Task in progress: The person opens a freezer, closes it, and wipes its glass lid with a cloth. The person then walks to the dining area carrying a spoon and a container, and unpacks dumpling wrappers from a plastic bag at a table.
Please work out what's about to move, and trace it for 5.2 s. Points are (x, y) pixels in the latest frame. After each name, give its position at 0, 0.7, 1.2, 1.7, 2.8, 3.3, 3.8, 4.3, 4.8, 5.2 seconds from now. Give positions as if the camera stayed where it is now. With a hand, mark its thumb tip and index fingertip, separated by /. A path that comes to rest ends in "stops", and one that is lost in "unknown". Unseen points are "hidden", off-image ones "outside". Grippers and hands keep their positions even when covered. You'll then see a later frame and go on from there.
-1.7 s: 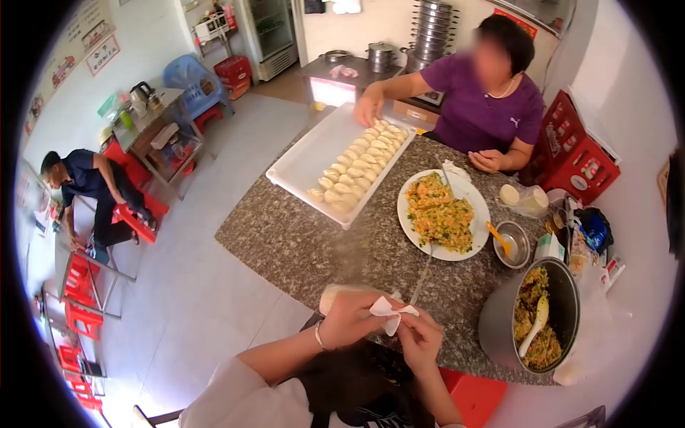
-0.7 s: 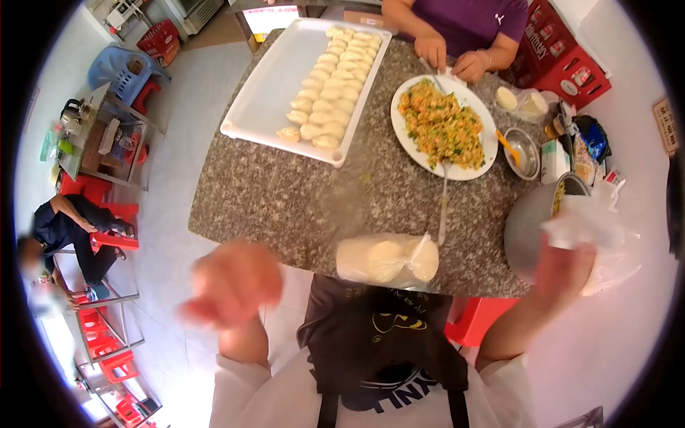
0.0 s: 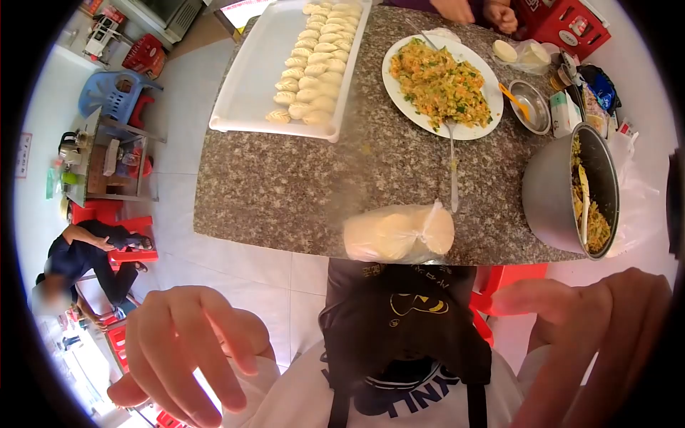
white paper tissue: hidden hidden hidden hidden (295, 194) (369, 144) (371, 142) (312, 153) (316, 154) (320, 154)
left hand: (134, 404)/(207, 426) (110, 366)/(205, 395) (130, 318)/(212, 313) unknown

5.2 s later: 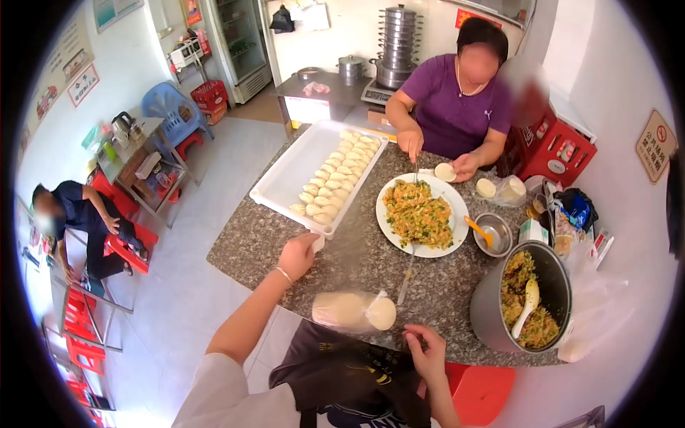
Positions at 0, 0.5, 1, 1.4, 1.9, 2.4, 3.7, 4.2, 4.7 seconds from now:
left hand: (312, 246)/(318, 238) (253, 311)/(252, 301) (208, 359)/(208, 352) (221, 357)/(223, 352) (222, 365)/(225, 360) (192, 348)/(203, 335) unknown
right hand: (409, 335)/(409, 328) (416, 344)/(416, 338) (402, 356)/(405, 347) (396, 355)/(400, 346) (394, 349)/(399, 341) (423, 337)/(429, 326) unknown

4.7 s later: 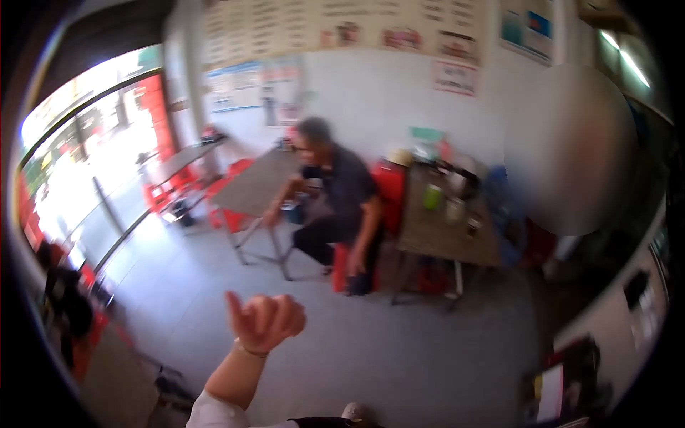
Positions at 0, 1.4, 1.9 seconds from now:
left hand: (229, 278)/(276, 330) (565, 220)/(564, 224) (550, 193)/(550, 195)
right hand: (423, 427)/(430, 424) (555, 336)/(554, 337) (559, 274)/(557, 277)

